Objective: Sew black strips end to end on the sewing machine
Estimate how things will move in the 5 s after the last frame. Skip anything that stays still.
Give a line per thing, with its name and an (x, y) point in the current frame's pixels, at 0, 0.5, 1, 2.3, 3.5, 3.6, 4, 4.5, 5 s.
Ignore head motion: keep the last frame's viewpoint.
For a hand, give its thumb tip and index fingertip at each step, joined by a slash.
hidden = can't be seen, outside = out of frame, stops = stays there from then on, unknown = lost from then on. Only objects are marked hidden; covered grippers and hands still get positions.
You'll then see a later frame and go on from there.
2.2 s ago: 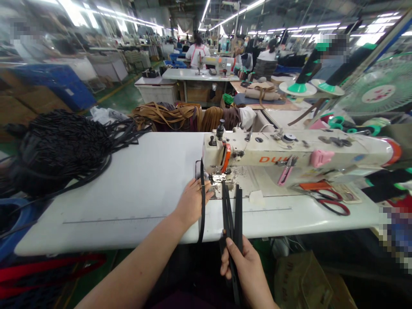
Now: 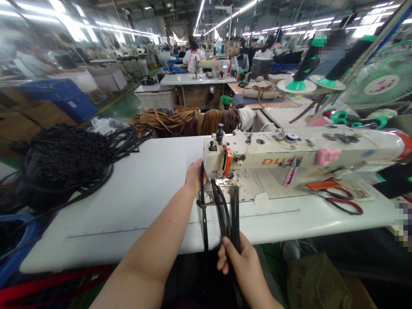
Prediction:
bunch of short black strips: (230, 230) (232, 233) (237, 240) (238, 240) (231, 231) (231, 230) (231, 229) (232, 230) (235, 236)
left hand: (209, 170)/(210, 168) (210, 189)/(215, 188) (213, 196)/(217, 190) (213, 196)/(217, 188) unknown
right hand: (222, 234)/(224, 242) (224, 237)/(225, 239) (232, 244)/(227, 249) (233, 244)/(231, 253) (224, 232)/(224, 232) (224, 231)/(224, 232) (224, 231)/(224, 233) (224, 231)/(225, 233) (232, 240)/(227, 248)

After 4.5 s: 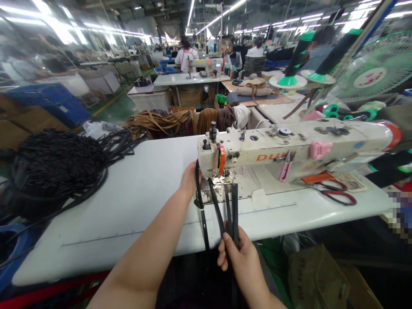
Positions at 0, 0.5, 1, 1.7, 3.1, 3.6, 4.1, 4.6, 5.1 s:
bunch of short black strips: (230, 227) (233, 233) (233, 239) (233, 238) (228, 229) (227, 228) (229, 229) (230, 234) (234, 237)
left hand: (206, 169)/(208, 168) (210, 196)/(213, 188) stops
right hand: (222, 229)/(223, 231) (230, 237)/(226, 246) (230, 246)/(225, 246) (228, 246)/(225, 245) (221, 233)/(219, 235) (220, 232)/(218, 233) (222, 232)/(219, 233) (229, 236)/(221, 243) (232, 240)/(230, 247)

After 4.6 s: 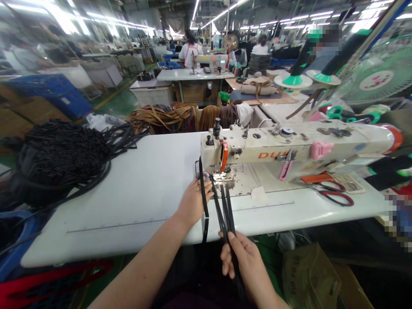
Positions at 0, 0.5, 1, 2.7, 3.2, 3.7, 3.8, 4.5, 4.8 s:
bunch of short black strips: (229, 227) (233, 230) (233, 230) (225, 222) (224, 218) (224, 219) (225, 219) (233, 224) (233, 223)
right hand: (228, 230)/(220, 237) (231, 233)/(228, 240) (230, 234)/(226, 233) (221, 222)/(219, 220) (220, 220)/(219, 217) (221, 220)/(220, 217) (221, 220)/(220, 217) (234, 227)/(226, 237) (234, 229)/(228, 230)

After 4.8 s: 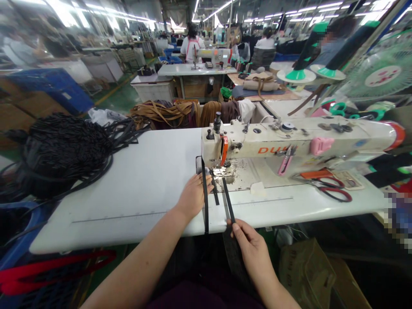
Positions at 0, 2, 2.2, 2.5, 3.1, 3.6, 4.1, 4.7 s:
bunch of short black strips: (232, 216) (218, 206) (218, 205) (218, 205) (219, 206) (218, 200) (215, 190) (212, 176)
long joined black strip: (206, 197) hidden hidden hidden (198, 192) (205, 199) (203, 193) (203, 194)
right hand: (233, 222)/(227, 223) (219, 211)/(216, 201) (219, 209)/(216, 200) (218, 209)/(216, 199) (218, 210)/(218, 198) (220, 210)/(218, 203) stops

